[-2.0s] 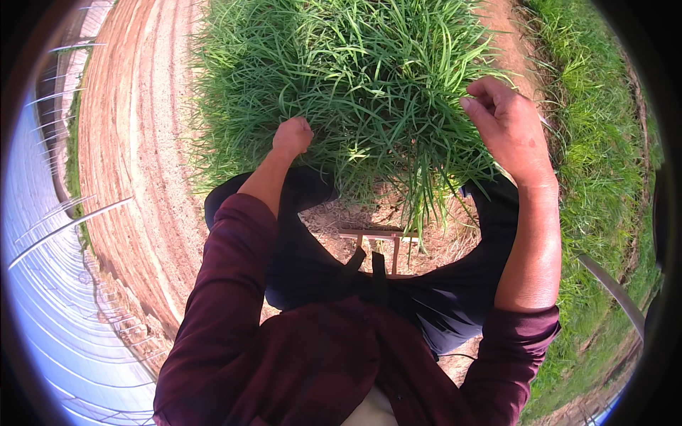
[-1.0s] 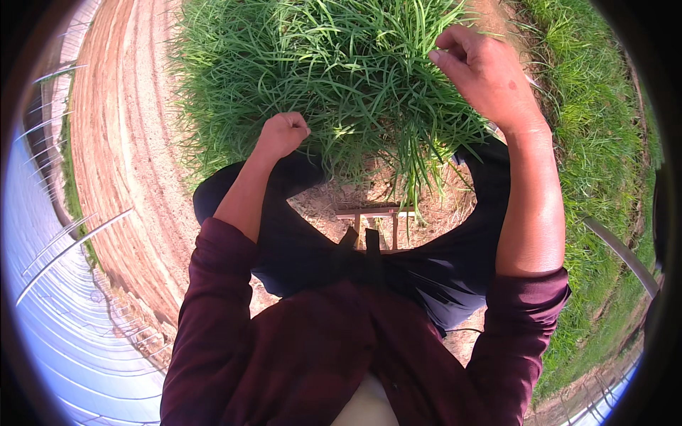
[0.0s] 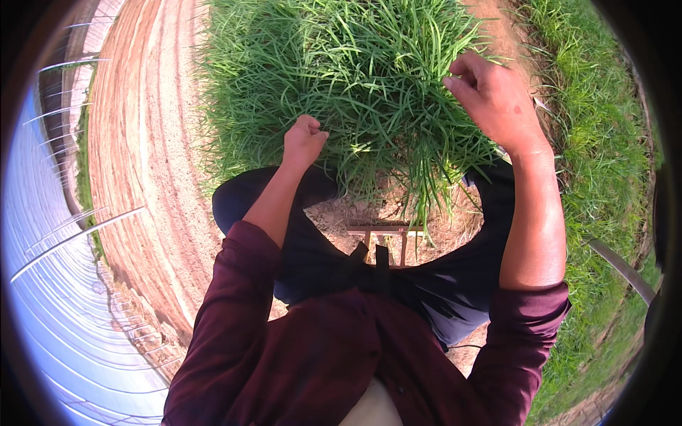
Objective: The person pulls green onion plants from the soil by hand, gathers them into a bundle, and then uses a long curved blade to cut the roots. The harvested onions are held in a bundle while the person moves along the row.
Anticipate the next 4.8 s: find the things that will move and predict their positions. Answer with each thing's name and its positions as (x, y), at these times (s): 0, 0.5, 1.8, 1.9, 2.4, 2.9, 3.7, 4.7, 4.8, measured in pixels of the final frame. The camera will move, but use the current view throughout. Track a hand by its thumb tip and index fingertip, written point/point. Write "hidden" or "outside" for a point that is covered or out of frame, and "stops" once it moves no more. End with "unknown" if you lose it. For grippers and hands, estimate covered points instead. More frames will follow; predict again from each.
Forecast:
left hand: (322, 132)/(314, 127) (329, 129)/(325, 130) (414, 118)/(413, 115) (408, 107)/(406, 102) (386, 88)/(385, 67) (354, 158)/(357, 140) (376, 149)/(378, 130) (346, 9)/(340, 7) (344, 7)/(340, 6)
right hand: (451, 81)/(460, 75) (452, 82)/(462, 76) (520, 53)/(524, 52) (521, 54)/(526, 54) (509, 58)/(517, 61) (501, 58)/(507, 60) (485, 69)/(493, 71) (488, 87)/(493, 76) (487, 85)/(491, 74)

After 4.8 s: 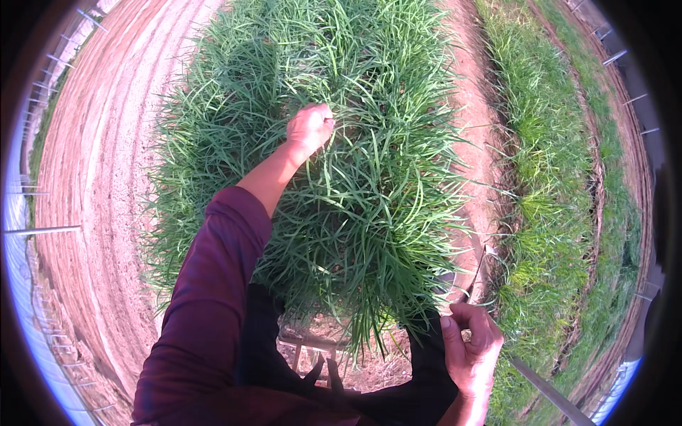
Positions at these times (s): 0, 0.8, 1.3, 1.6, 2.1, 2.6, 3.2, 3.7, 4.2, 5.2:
left hand: (332, 122)/(328, 119) (462, 161)/(462, 153) (421, 131)/(415, 129) (388, 79)/(388, 67) (396, 69)/(397, 69) (439, 92)/(436, 88) (433, 65)/(428, 59) (447, 58)/(443, 58) (463, 183)/(464, 180) (357, 311)/(366, 295)
right hand: (448, 318)/(457, 309) (436, 315)/(448, 304) (441, 328)/(454, 313) (435, 334)/(451, 319) (448, 332)/(462, 316) (445, 333)/(455, 318) (456, 342)/(473, 321) (451, 343)/(467, 325) (448, 343)/(465, 322) (478, 161)/(480, 164)

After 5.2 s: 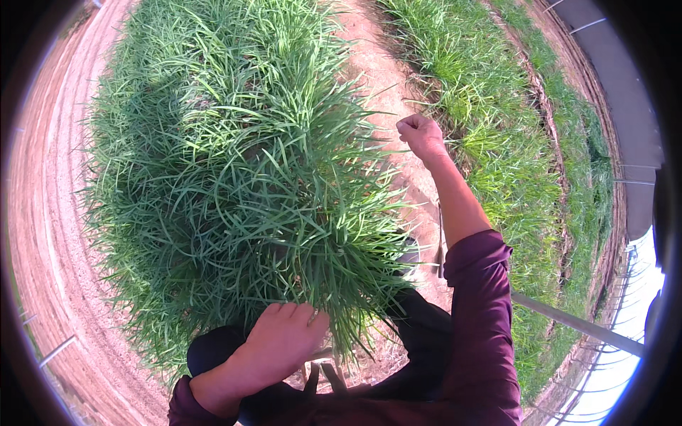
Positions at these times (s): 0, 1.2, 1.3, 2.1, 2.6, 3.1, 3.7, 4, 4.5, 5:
left hand: (319, 340)/(321, 322) (310, 345)/(313, 322) (309, 345)/(313, 322) (318, 352)/(311, 333) (311, 351)/(311, 329) (307, 353)/(314, 329) (311, 378)/(318, 354) (302, 364)/(302, 343) (303, 353)/(298, 334) (280, 351)/(276, 334)
right hand: (397, 126)/(400, 127) (371, 137)/(375, 136) (369, 135)/(373, 135) (364, 132)/(369, 128) (358, 130)/(359, 129) (362, 116)/(365, 118) (419, 173)/(419, 171) (449, 244)/(449, 242) (418, 340)/(419, 340) (417, 334)/(416, 334)

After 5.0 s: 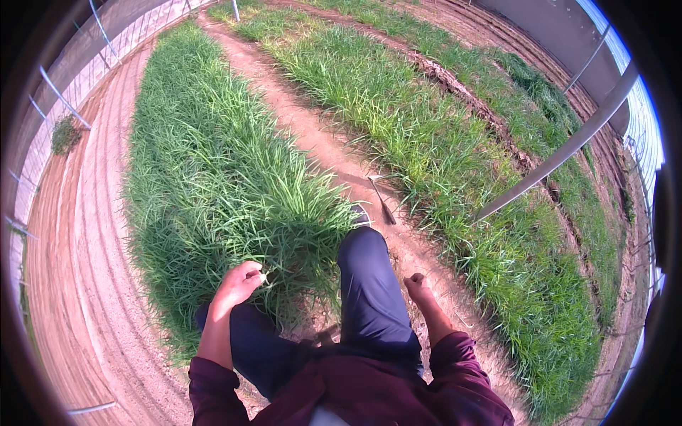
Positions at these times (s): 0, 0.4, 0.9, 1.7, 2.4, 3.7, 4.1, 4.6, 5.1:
left hand: (262, 278)/(259, 269) (239, 270)/(235, 267) (252, 273)/(248, 271) (255, 272)/(251, 269) (149, 251)/(151, 254) (131, 236)/(129, 241) (127, 238)/(128, 240) (132, 233)/(130, 235) (133, 232)/(132, 236)
right hand: (403, 281)/(405, 283) (401, 280)/(401, 281) (416, 238)/(416, 234) (338, 200)/(340, 200) (307, 216)/(306, 212) (305, 208)/(305, 205) (301, 208)/(299, 206) stops

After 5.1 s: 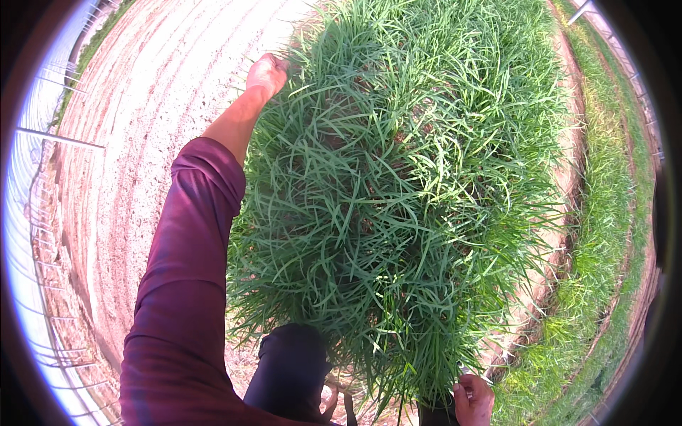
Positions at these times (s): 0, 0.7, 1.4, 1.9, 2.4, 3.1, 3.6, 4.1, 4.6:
left hand: (284, 67)/(277, 69) (182, 122)/(170, 113) (278, 81)/(282, 78) (277, 86)/(274, 84) (260, 108)/(259, 110) (146, 266)/(144, 257) (167, 263)/(163, 258) (239, 358)/(236, 348) (267, 371)/(263, 365)
right hand: (462, 388)/(464, 378) (455, 391)/(460, 379) (456, 389)/(460, 379) (454, 390)/(458, 382) (453, 392)/(457, 386) (437, 404)/(442, 396) (438, 410)/(444, 404) (463, 399)/(467, 395) (476, 402)/(479, 398)

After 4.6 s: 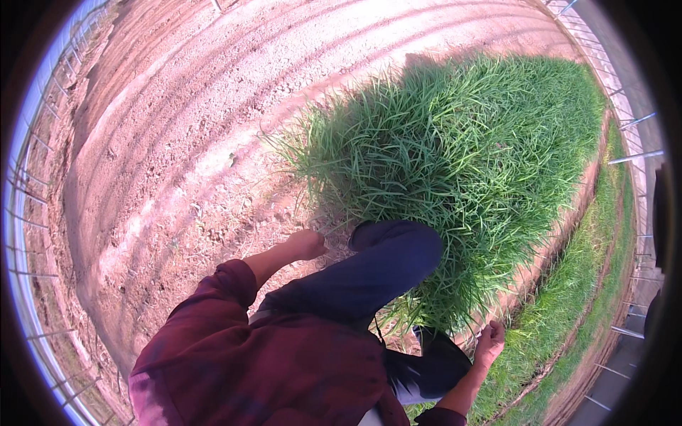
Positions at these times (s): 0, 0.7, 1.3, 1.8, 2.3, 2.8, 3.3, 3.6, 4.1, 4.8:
left hand: (323, 254)/(317, 248) (314, 263)/(313, 256) (355, 191)/(353, 183) (425, 191)/(428, 179) (438, 240)/(447, 231) (433, 222)/(440, 213) (434, 208)/(436, 204) (439, 206)/(439, 202) (429, 206)/(434, 203) (442, 209)/(441, 203)
right hand: (488, 326)/(488, 326) (483, 345)/(483, 345) (477, 353)/(477, 353) (476, 353)/(474, 354) (487, 344)/(487, 345) (479, 327)/(479, 329) (482, 322)/(482, 319) (491, 347)/(491, 353) (484, 352)/(481, 359) (484, 350)/(481, 354)

